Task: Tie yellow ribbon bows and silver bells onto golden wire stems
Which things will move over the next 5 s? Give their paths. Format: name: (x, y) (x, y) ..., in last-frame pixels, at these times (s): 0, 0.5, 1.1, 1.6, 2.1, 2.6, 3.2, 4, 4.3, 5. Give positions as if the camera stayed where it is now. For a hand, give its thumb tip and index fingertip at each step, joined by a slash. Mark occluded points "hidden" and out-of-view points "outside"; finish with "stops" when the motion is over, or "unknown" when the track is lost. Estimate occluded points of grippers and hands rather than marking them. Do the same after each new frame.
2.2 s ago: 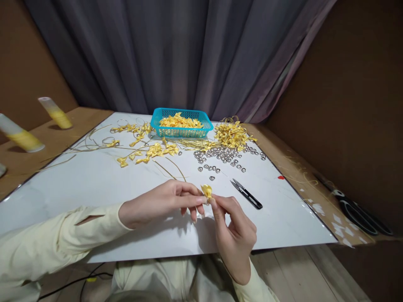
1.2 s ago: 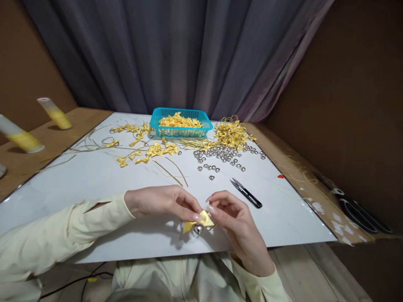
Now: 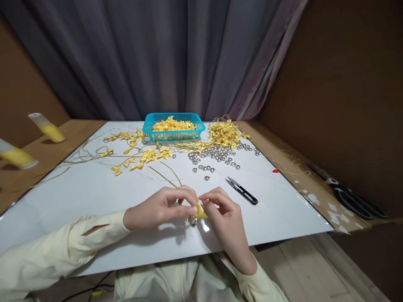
yellow ribbon bow with silver bell: (198, 214) (209, 160) hidden hidden hidden hidden hidden hidden hidden hidden
thin pale yellow thread: hidden hidden hidden hidden hidden hidden hidden hidden (154, 193) (143, 199)
left hand: (198, 211)/(196, 218) (213, 158)/(209, 164) (223, 47)/(219, 62) (169, 184)/(166, 179) (151, 215)/(140, 222) (151, 204)/(143, 218) (148, 178)/(157, 177) (147, 185)/(149, 181) (145, 190)/(153, 185) (144, 184)/(149, 188)
right hand: (207, 202)/(200, 203) (228, 189)/(225, 188) (240, 192)/(231, 189) (229, 191)/(222, 189) (177, 187)/(172, 183) (169, 182)/(172, 182) (150, 186)/(157, 181) (162, 177)/(155, 167) (159, 178)/(158, 181) (153, 179)/(159, 187)

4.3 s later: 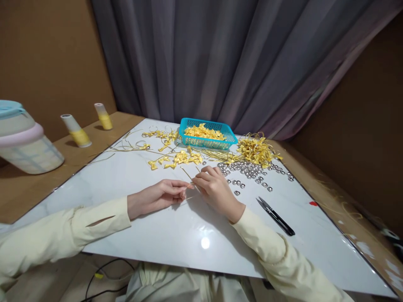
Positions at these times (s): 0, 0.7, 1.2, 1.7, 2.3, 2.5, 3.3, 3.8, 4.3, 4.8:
thin pale yellow thread: (190, 197) (182, 200) (187, 183) (189, 191) (187, 186) (186, 187) (186, 184) (185, 183) stops
left hand: (186, 192)/(191, 188) (187, 187)/(189, 192) (185, 182)/(191, 186) (185, 193)/(188, 199) (187, 185)/(187, 191) (187, 184)/(187, 191) (183, 185)/(184, 191) (181, 188)/(185, 189) (183, 184)/(182, 191) (182, 184)/(184, 185)
right hand: (195, 182)/(192, 185) (193, 183)/(195, 192) (190, 184)/(192, 193) (193, 193)/(191, 197) (186, 188)/(184, 191) (187, 189)/(188, 193) (188, 188)/(182, 186) (189, 188)/(181, 187) (188, 188)/(179, 187) (189, 187)/(182, 190)

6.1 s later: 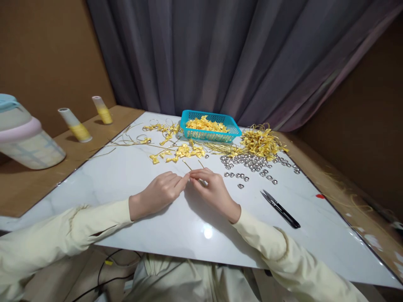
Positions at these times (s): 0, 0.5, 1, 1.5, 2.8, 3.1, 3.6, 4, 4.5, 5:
thin pale yellow thread: (190, 175) (188, 176) (188, 176) (188, 177) (186, 183) (187, 182) (183, 187) (181, 190) stops
left hand: (183, 183)/(190, 177) (186, 182)/(189, 178) (185, 184)/(188, 175) (185, 185)/(186, 181) (188, 181)/(187, 185) (187, 180)/(188, 185) (188, 178)/(186, 188) unknown

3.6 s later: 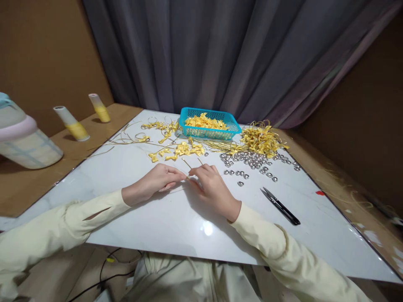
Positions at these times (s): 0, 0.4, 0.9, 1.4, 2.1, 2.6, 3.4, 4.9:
right hand: (191, 180)/(189, 179) (192, 181)/(187, 181) (194, 181)/(188, 182) (195, 180)/(190, 181) (201, 178)/(195, 178) (198, 181)/(191, 175) (201, 178)/(199, 182) (205, 164)/(207, 173)

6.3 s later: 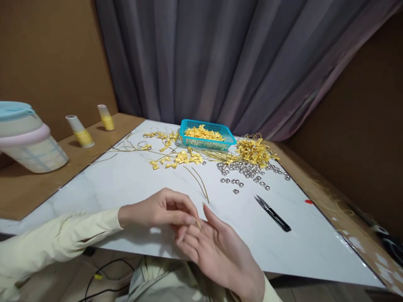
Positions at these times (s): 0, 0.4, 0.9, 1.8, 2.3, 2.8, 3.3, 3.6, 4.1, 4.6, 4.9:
thin pale yellow thread: (199, 225) (213, 225) (237, 230) (225, 231) stops
yellow ribbon bow: hidden hidden hidden hidden hidden hidden (217, 154) (235, 167) (229, 193) (219, 178) (203, 176)
left hand: (195, 220)/(197, 226) (192, 244)/(201, 254) (194, 244)/(202, 249) (196, 217)/(197, 222) (192, 168)/(193, 170) (199, 155)/(198, 154) (218, 156)/(217, 154) (237, 174)/(233, 169) (230, 197)/(226, 194) (214, 184)/(217, 176) (207, 179)/(207, 184)
right hand: (203, 204)/(185, 217) (237, 203)/(229, 192) (253, 196)/(246, 189) (259, 196)/(261, 182) (253, 198)/(252, 205) (256, 198)/(255, 201) (263, 196)/(259, 201) (263, 206)/(260, 209) (242, 200)/(241, 199) (225, 178)/(224, 180) (211, 177)/(205, 179)

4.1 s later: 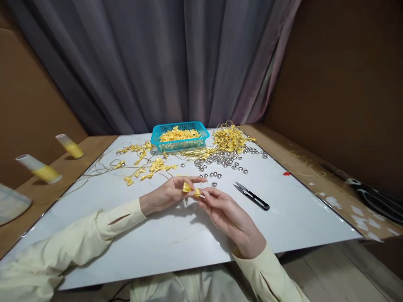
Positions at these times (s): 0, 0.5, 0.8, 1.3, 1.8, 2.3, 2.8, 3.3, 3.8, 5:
yellow ribbon bow: (191, 190) (185, 178) (173, 180) stops
left hand: (193, 194)/(192, 192) (181, 186)/(186, 176) (176, 182)/(180, 186) (175, 182)/(178, 191) (173, 180)/(176, 189) (174, 180)/(172, 191) (174, 180)/(171, 191) (173, 181)/(171, 192) (173, 181)/(172, 192) (175, 184)/(171, 196)
right hand: (203, 194)/(204, 193) (189, 177)/(189, 179) (181, 178)/(176, 182) (184, 178)/(180, 182) (185, 185)/(184, 189) (186, 189)/(184, 194) (186, 188)/(183, 195) (186, 189)/(183, 196) (186, 189)/(184, 196) (180, 190)/(182, 196)

